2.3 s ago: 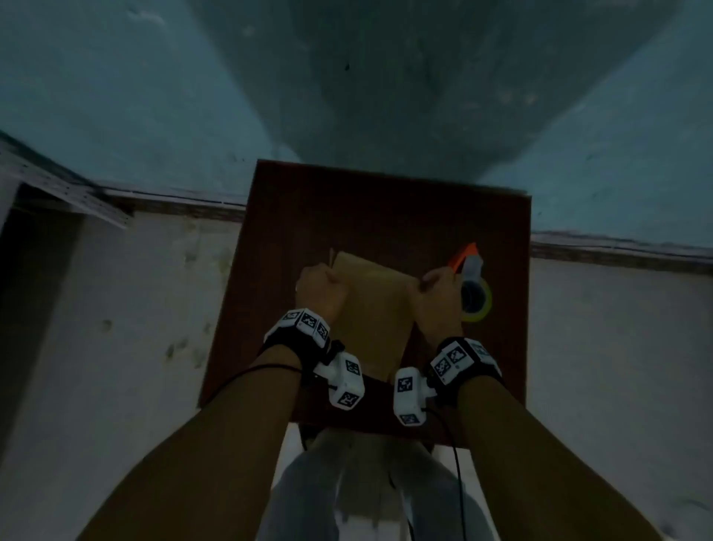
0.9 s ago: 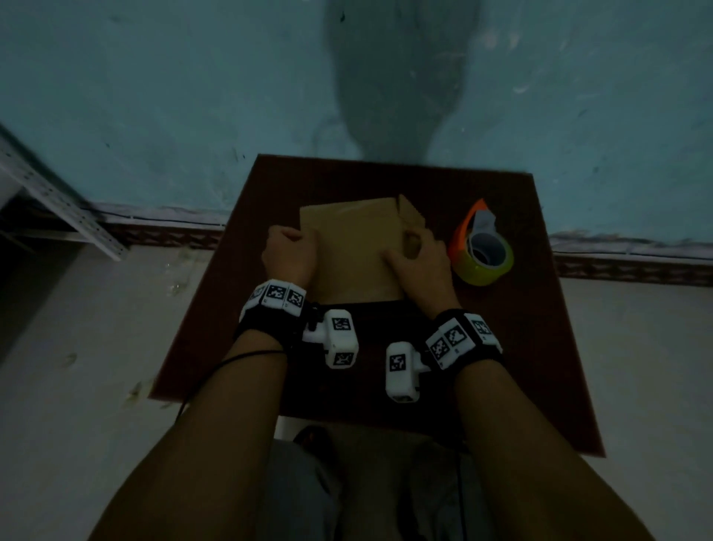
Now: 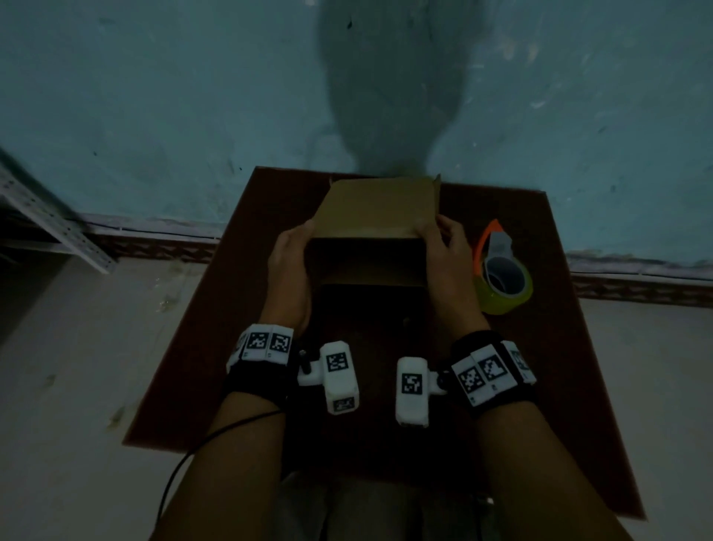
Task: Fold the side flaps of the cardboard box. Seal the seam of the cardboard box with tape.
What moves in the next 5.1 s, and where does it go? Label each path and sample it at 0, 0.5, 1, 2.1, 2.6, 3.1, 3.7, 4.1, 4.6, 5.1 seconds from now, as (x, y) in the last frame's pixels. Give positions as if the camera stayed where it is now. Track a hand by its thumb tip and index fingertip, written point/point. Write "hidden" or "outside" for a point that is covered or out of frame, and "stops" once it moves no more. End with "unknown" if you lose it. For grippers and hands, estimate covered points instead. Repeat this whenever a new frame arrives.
brown cardboard box: (373, 229) (369, 220) (357, 220) (372, 250) (366, 268) (370, 274) (378, 284) (380, 296) (372, 300) (372, 300)
orange tape dispenser with tape roll: (500, 271) (500, 271) (500, 271) (500, 271) (500, 271) (491, 241) (460, 201) (412, 236) (408, 237) (400, 234)
left hand: (314, 221)/(318, 227) (325, 237)/(307, 208) (330, 238)/(339, 209) (337, 216)/(321, 215) (327, 234)/(320, 233) (326, 238)/(319, 238) (337, 240)/(331, 241) (340, 233)/(346, 232) (340, 213)/(356, 220) (320, 199)/(328, 207)
right hand: (421, 217)/(431, 213) (407, 228)/(429, 213) (395, 227)/(424, 194) (411, 224)/(446, 178) (399, 245)/(408, 225) (465, 251)/(503, 248) (490, 207)/(473, 211) (435, 219)/(437, 231) (437, 214)/(426, 224) (428, 225)/(426, 243)

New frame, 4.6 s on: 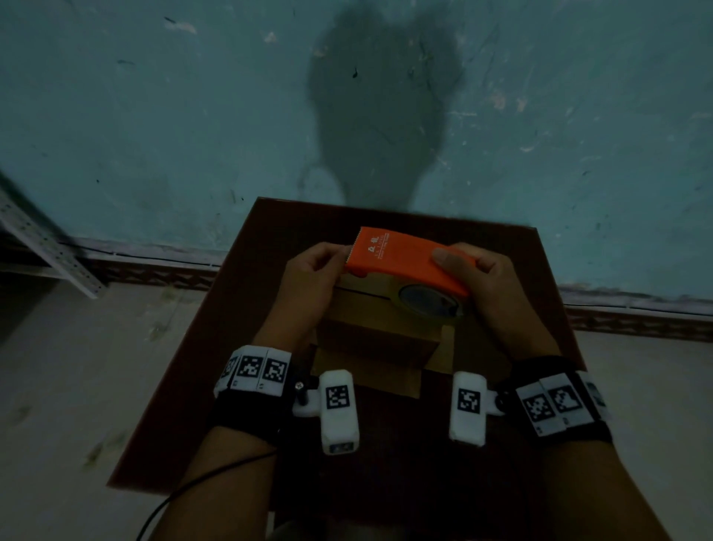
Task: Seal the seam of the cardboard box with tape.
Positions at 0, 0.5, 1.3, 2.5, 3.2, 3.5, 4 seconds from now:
brown cardboard box: (379, 330) (379, 330) (379, 330) (378, 341) (386, 340) (389, 332) (398, 328)
orange tape dispenser with tape roll: (410, 270) (402, 268) (388, 278) (388, 281) (400, 286) (440, 290) (533, 313)
left hand: (345, 247)/(361, 254) (326, 233)/(334, 241) (302, 281)/(308, 287) (322, 273)/(328, 281) (336, 269)/(344, 268) (339, 267)/(340, 272) (342, 263)/(340, 269)
right hand: (441, 251)/(429, 259) (432, 261)/(430, 278) (417, 262)/(420, 269) (419, 263)/(410, 261) (426, 261)/(425, 277) (465, 266)/(456, 272) (551, 287)/(548, 297)

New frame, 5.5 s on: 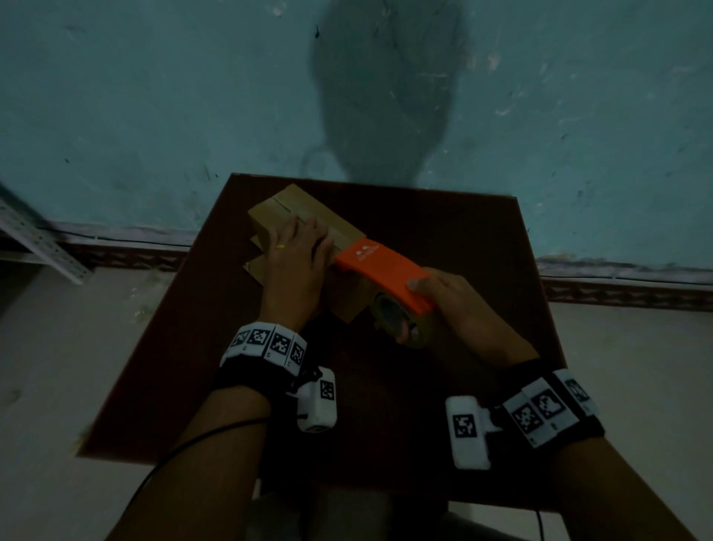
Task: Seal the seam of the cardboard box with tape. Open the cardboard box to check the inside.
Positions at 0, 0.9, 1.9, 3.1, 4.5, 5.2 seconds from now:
brown cardboard box: (314, 243) (308, 235) (307, 230) (331, 250) (341, 242) (346, 246)
orange tape dispenser with tape roll: (388, 286) (387, 295) (380, 293) (459, 287) stops
left hand: (323, 242)/(324, 231) (352, 256)/(326, 230) (349, 256)/(323, 227) (322, 227)/(273, 197) (274, 211)/(287, 236) (291, 254)/(305, 256)
right hand: (413, 282)/(400, 289) (391, 273)/(391, 298) (371, 270)/(382, 292) (386, 258)/(399, 252) (388, 229)/(397, 250) (401, 250)/(395, 257)

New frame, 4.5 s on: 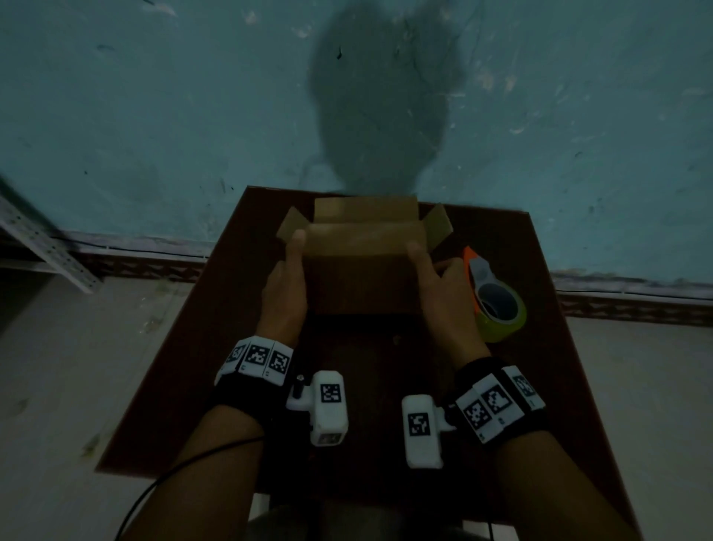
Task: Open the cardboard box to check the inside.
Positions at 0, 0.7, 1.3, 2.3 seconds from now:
left hand: (301, 226)/(308, 249) (314, 268)/(326, 269) (327, 264)/(316, 256) (292, 191)/(303, 208)
right hand: (414, 244)/(420, 265) (423, 264)/(417, 271) (416, 265)/(415, 267) (483, 186)/(495, 196)

